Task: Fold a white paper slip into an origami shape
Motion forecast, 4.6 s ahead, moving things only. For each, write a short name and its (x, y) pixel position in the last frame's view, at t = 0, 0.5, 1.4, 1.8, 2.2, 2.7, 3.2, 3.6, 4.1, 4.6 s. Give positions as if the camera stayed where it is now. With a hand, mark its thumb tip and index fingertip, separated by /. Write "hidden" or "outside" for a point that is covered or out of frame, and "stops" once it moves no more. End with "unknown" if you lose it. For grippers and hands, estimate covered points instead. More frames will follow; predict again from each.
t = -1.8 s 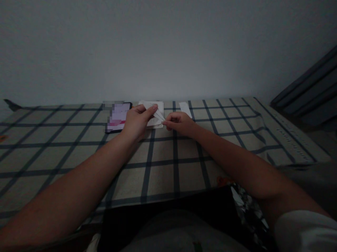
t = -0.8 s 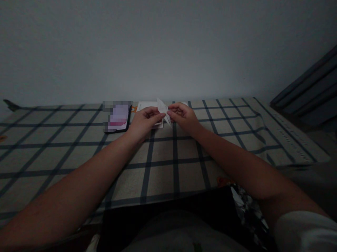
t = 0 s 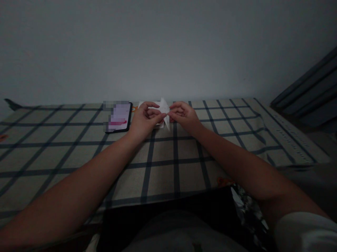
left hand: (167, 115)/(158, 109) (167, 116)/(161, 114) (163, 115)/(164, 115) (168, 116)/(161, 112) (168, 116)/(164, 113) (168, 117)/(162, 112) (167, 115)/(159, 115) (165, 116)/(160, 110) (164, 113)/(164, 113) (166, 115)/(163, 115)
right hand: (168, 114)/(170, 109) (168, 115)/(170, 107) (169, 119)/(169, 116) (168, 115)/(169, 108) (167, 116)/(170, 115) (169, 112)/(172, 115) (169, 111)/(172, 116) (168, 117)/(168, 117) (167, 117)/(168, 118) (167, 115)/(167, 115)

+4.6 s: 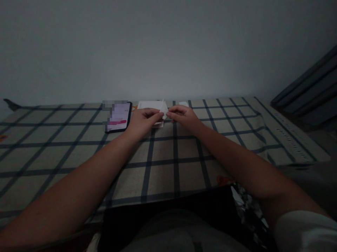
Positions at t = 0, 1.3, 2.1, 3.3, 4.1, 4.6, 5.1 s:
left hand: (166, 114)/(163, 115) (166, 112)/(167, 108) (168, 116)/(162, 116) (163, 117)/(165, 113) (166, 117)/(166, 115) (165, 116)/(162, 106) (164, 116)/(163, 116)

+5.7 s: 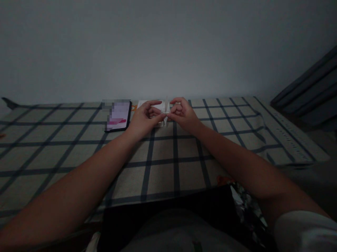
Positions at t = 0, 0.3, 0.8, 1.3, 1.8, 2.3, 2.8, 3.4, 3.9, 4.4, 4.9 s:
folded white origami paper: (166, 113) (165, 112) (164, 113) (162, 114) (163, 121) (164, 114) (164, 114) (165, 118) (162, 122) (166, 118) (166, 118)
left hand: (167, 117)/(162, 106) (165, 116)/(161, 102) (164, 116)/(160, 116) (166, 119)/(162, 118) (165, 111)/(162, 117) (163, 111)/(159, 108) (164, 114)/(161, 105) (165, 115)/(162, 114) (163, 116)/(163, 116) (164, 114)/(164, 116) (167, 117)/(164, 118)
right hand: (166, 116)/(171, 105) (167, 114)/(169, 109) (168, 116)/(166, 113) (169, 116)/(167, 115) (170, 120)/(167, 121) (172, 115)/(170, 116) (167, 117)/(165, 112) (168, 117)/(166, 114) (167, 124)/(164, 119) (167, 116)/(168, 116) (167, 116)/(167, 109)

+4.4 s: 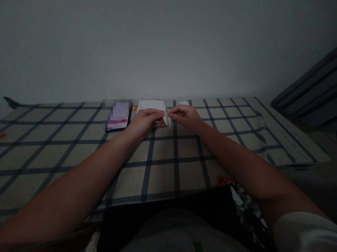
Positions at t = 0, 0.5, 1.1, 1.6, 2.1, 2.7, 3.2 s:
left hand: (165, 114)/(164, 116) (168, 117)/(165, 118) (167, 120)/(164, 119) (167, 119)/(163, 122) (166, 116)/(165, 116) (170, 118)/(167, 118) (171, 119)/(167, 120)
right hand: (168, 116)/(169, 116) (168, 116)/(167, 109) (169, 116)/(167, 112) (169, 118)/(170, 120) (168, 115)/(167, 113) stops

